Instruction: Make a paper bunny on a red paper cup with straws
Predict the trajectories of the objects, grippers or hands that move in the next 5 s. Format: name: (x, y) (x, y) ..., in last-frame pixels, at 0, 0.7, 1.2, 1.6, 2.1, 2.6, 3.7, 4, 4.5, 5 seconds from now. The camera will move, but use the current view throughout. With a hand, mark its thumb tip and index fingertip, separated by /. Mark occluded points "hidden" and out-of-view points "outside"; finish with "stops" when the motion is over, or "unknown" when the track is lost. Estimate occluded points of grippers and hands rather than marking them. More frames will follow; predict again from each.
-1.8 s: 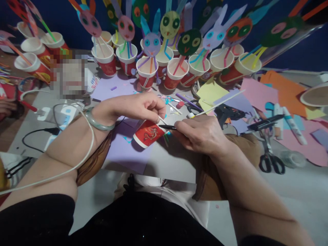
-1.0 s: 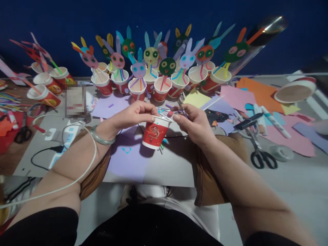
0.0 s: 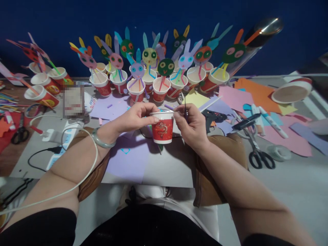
red paper cup: (162, 127) (154, 119) (152, 121) (153, 121) (154, 121) (157, 117) (166, 105) stops
small black thread snips: (186, 111) (165, 119) (163, 122) (163, 122) (164, 121) (171, 115) (167, 117) stops
left hand: (163, 120)/(155, 119) (154, 115)/(150, 115) (153, 120)/(151, 121) (153, 121)/(152, 121) (158, 119)/(152, 119) (161, 113)/(153, 113) stops
right hand: (175, 112)/(176, 113) (164, 123)/(168, 122) (162, 126)/(168, 124) (163, 126)/(168, 127) (165, 124)/(169, 127) (170, 119)/(174, 125) (166, 120)/(170, 126) stops

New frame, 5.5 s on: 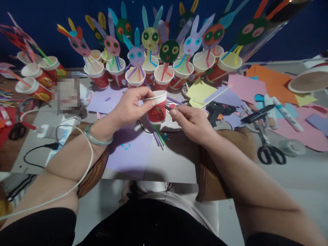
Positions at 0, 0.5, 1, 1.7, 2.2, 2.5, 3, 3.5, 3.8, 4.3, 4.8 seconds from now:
red paper cup: (157, 108) (157, 114) (155, 117) (157, 116) (158, 116) (157, 118) (156, 116) (154, 118) (154, 118) (155, 121) (159, 125)
small black thread snips: (170, 109) (169, 112) (168, 114) (171, 116) (171, 116) (171, 115) (172, 116) (169, 116) (169, 116) (167, 116) (183, 107)
left hand: (158, 103)/(154, 104) (157, 105)/(159, 107) (155, 107)/(161, 108) (154, 105)/(160, 106) (154, 105)/(161, 105) (156, 106)/(161, 107) (154, 104)/(160, 106) (155, 106)/(160, 108) (155, 107)/(160, 108) (156, 108)/(161, 109) (161, 112)/(160, 115)
right hand: (169, 111)/(176, 123) (170, 109)/(175, 125) (167, 110)/(174, 126) (168, 109)/(173, 125) (167, 110)/(174, 124) (169, 109)/(177, 124) (168, 108)/(175, 125) (166, 111)/(174, 126) (167, 111)/(174, 127) (167, 112)/(176, 127) (168, 115)/(170, 109)

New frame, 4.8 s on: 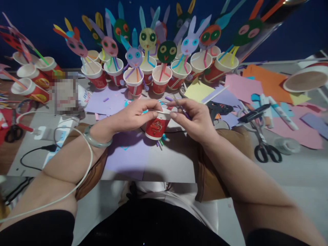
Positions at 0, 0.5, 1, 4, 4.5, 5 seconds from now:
red paper cup: (157, 126) (156, 127) (157, 124) (158, 96) (156, 91) (154, 90)
small black thread snips: (180, 108) (179, 113) (178, 111) (291, 142) (206, 163) (171, 172)
left hand: (159, 113)/(158, 116) (162, 117)/(159, 118) (163, 118)/(160, 114) (154, 102)/(152, 101) (152, 98)/(151, 98) (150, 96)/(146, 97)
right hand: (166, 115)/(168, 110) (165, 117)/(168, 119) (167, 115)/(169, 116) outside/(275, 137) unknown

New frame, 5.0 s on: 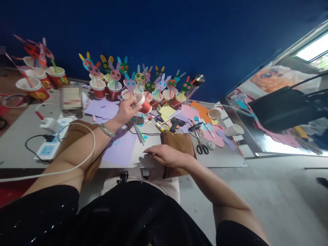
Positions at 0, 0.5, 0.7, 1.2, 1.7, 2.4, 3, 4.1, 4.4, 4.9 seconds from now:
red paper cup: (143, 104) (142, 99) (138, 94) (137, 94) (133, 90) (140, 97) (139, 105) (139, 109) (146, 114) (149, 116)
small black thread snips: (151, 154) (155, 141) (142, 137) (119, 135) stops
bunch of green and purple straws: (139, 133) (139, 133) (139, 133) (136, 128) (149, 122) (149, 121) (147, 121) (151, 118) (163, 105) (167, 112)
left hand: (141, 107)/(138, 108) (140, 104)/(138, 104) (135, 98)/(134, 100) (136, 99)/(132, 101) (133, 94)/(130, 96) (139, 101)/(136, 102) (140, 102)/(135, 105) (144, 111)/(140, 114) (150, 118)/(145, 120) (152, 123)/(150, 124)
right hand: (151, 155)/(144, 153) (154, 145)/(155, 140) (143, 140)/(142, 134) (137, 136)/(135, 135) (149, 117)/(150, 118) (153, 125)/(153, 126) (144, 125)/(144, 124) (151, 121)/(153, 122) (159, 108)/(159, 110) (159, 117)/(157, 112)

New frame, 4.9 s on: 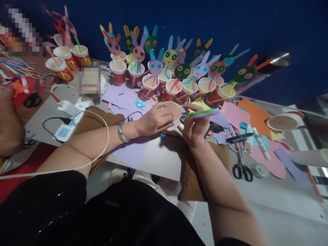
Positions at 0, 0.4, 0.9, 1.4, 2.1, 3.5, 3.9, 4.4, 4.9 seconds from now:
red paper cup: (172, 113) (180, 110) (184, 107) (182, 107) (167, 115) (169, 117) stops
bunch of green and purple straws: (201, 114) (207, 104) (215, 100) (213, 99) (180, 109) (188, 108) (189, 109) (187, 110) (184, 111)
left hand: (174, 124)/(171, 123) (170, 107)/(169, 103) (155, 128)/(153, 129) (162, 141)/(163, 139) (164, 126)/(168, 104) (175, 125)/(173, 126) (175, 124)/(173, 126) (173, 121)/(170, 125) (174, 120)/(173, 125)
right hand: (187, 118)/(184, 111) (195, 112)/(191, 112) (209, 107)/(200, 104) (206, 106)/(198, 105) (176, 114)/(176, 117) (180, 113)/(179, 116) (181, 112)/(179, 113) (178, 115)/(177, 116) (175, 117)/(175, 119)

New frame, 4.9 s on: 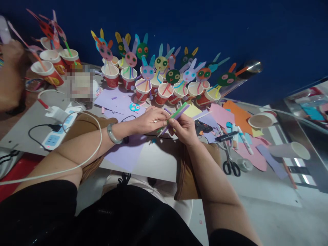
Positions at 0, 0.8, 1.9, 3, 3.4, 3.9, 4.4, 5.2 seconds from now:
red paper cup: (163, 120) (160, 120) (162, 121) (163, 120) (163, 123) (167, 125) (165, 125) (164, 121)
bunch of green and purple straws: (177, 114) (179, 112) (178, 112) (171, 122) (173, 118) (171, 116) (166, 112) (160, 108)
left hand: (167, 123)/(166, 127) (168, 124)/(161, 126) (166, 122)/(165, 124) (169, 129)/(165, 122) (168, 126)/(165, 127) (171, 125)/(163, 123) (171, 124)/(166, 120) (167, 116)/(164, 119)
right hand: (169, 120)/(168, 121) (170, 119)/(169, 122) (170, 119)/(170, 121) (167, 127)/(167, 127) (168, 122)/(169, 120) (169, 128)/(173, 122) (162, 131)/(168, 127) (162, 126)/(163, 123)

